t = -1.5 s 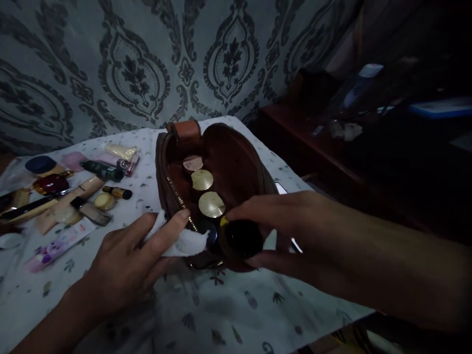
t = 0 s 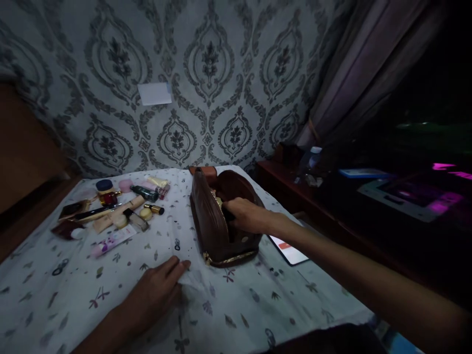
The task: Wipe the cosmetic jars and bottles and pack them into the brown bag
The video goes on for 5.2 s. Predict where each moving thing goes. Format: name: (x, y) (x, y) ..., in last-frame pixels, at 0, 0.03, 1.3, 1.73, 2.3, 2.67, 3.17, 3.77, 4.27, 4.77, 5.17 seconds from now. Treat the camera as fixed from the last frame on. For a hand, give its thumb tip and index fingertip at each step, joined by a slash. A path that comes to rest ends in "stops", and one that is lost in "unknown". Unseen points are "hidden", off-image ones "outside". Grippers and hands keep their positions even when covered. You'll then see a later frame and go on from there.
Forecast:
white wipe: (189, 282) (189, 282) hidden hidden hidden hidden hidden (130, 254) (131, 261) (131, 256) (129, 244)
pink jar with silver-rimmed lid: hidden hidden hidden hidden (90, 187) (137, 247) (148, 258) (143, 242) (144, 256) (146, 251) (143, 247)
left hand: (170, 278)/(189, 265) (170, 278)/(188, 265) (83, 217)/(98, 207) unknown
right hand: (231, 221)/(225, 216) (231, 221)/(225, 216) (130, 249)/(132, 251) (135, 252)/(132, 255) (133, 242)/(134, 241) (143, 244)/(146, 235) (125, 277)/(135, 253) (146, 237)/(145, 238) (142, 266)/(145, 251) (145, 256)/(154, 253) (140, 253)/(150, 252)

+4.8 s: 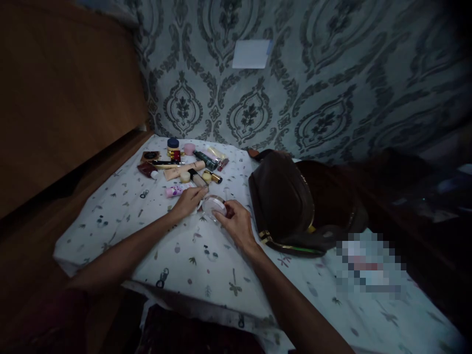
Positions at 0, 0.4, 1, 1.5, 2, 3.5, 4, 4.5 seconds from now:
white wipe: (201, 206) (200, 197) (204, 205) (203, 210) (202, 203) (202, 205) (208, 204) (214, 203)
left hand: (208, 187)/(204, 202) (205, 196)/(211, 187) (210, 196)/(214, 187) (213, 194)/(213, 201) (204, 183)/(203, 198) (206, 191)/(205, 184) unknown
right hand: (214, 211)/(222, 213) (215, 207)/(220, 209) (211, 215)/(212, 214) (213, 214)/(216, 215) (214, 214)/(214, 208) (216, 214)/(206, 199) (215, 214)/(211, 197) (218, 214)/(217, 209)

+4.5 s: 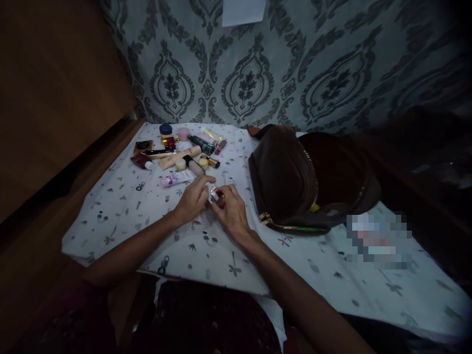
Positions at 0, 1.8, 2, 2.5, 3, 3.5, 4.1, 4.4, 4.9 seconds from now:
white wipe: (209, 190) (198, 198) (202, 191) (198, 194) (200, 187) (200, 199) (199, 186) (192, 183) (195, 184)
pink jar with silver-rimmed lid: (216, 197) (209, 191) (210, 190) (212, 189) (213, 192) (210, 196) (208, 195) (204, 200) (202, 198)
left hand: (208, 190)/(218, 186) (198, 176)/(205, 178) (203, 183)/(210, 183) (197, 177)/(205, 176) (202, 187)/(207, 177) (206, 180)/(215, 182) (207, 185)/(209, 175) (201, 176)/(201, 182) (201, 177)/(202, 177)
right hand: (215, 201)/(213, 195) (217, 186)/(212, 184) (214, 187)/(213, 187) (219, 182)/(214, 185) (219, 183)/(212, 185) (203, 211)/(211, 181) (201, 203)/(200, 188) (198, 212)/(203, 186) (196, 209)/(204, 189)

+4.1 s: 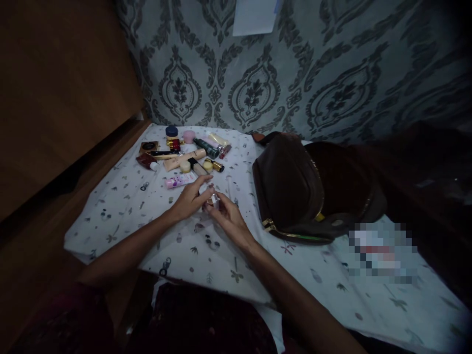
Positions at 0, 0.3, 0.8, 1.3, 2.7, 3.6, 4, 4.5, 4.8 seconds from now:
white wipe: (204, 189) (198, 185) (201, 186) (197, 187) (218, 191) (207, 181) (204, 190) (200, 200) (199, 203)
pink jar with silver-rimmed lid: (213, 199) (209, 203) (207, 201) (206, 198) (215, 203) (212, 197) (222, 193) (215, 197) (212, 201)
left hand: (213, 188)/(215, 178) (208, 179)/(207, 185) (207, 181)/(208, 180) (201, 184)/(202, 179) (216, 201)/(229, 183) (207, 182)/(216, 174) (216, 187)/(214, 175) (208, 179)/(210, 186) (207, 178)/(212, 183)
right hand: (206, 206)/(205, 191) (203, 215)/(207, 189) (201, 212)/(209, 192) (210, 199)/(209, 193) (216, 195)/(213, 202) (213, 197)/(212, 192) (209, 202)/(226, 183) (207, 207)/(221, 185) (206, 212)/(212, 191)

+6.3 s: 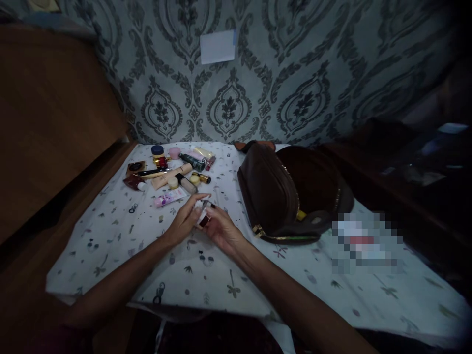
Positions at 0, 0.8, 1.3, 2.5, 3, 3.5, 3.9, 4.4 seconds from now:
white wipe: (199, 206) (197, 215) (192, 210) (191, 210) (191, 224) (229, 201) (265, 180) (276, 186)
pink jar with silver-rimmed lid: (205, 215) (206, 215) (198, 216) (196, 217) (200, 210) (246, 183) (304, 147) (280, 153)
left hand: (202, 208)/(209, 197) (209, 223)/(210, 204) (192, 201)/(198, 204) (191, 199)/(201, 201) (203, 203)/(206, 203) unknown
right hand: (205, 208)/(204, 204) (208, 203)/(205, 207) (202, 207)/(195, 210) (197, 215)/(194, 212) (198, 222)/(202, 194) (248, 198)/(248, 171) (301, 163)/(301, 130) (282, 163)/(279, 158)

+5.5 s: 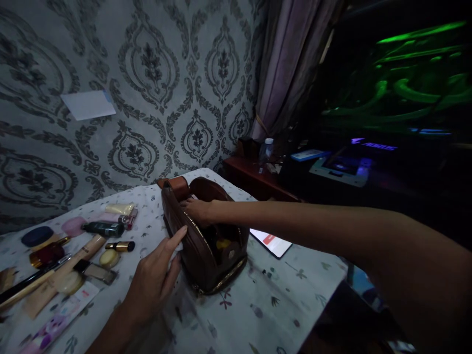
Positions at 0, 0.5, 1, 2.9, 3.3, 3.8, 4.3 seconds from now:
white wipe: (177, 249) (176, 250) (176, 249) (117, 309) outside hidden hidden
left hand: (178, 255)/(187, 228) (176, 256)/(185, 230) (175, 256)/(184, 229) (117, 282)/(131, 271) (88, 348)/(105, 318) outside outside
right hand: (191, 221)/(179, 217) (190, 218)/(179, 215) (191, 200)/(188, 200) (109, 353)/(105, 342) outside/(91, 350) outside outside

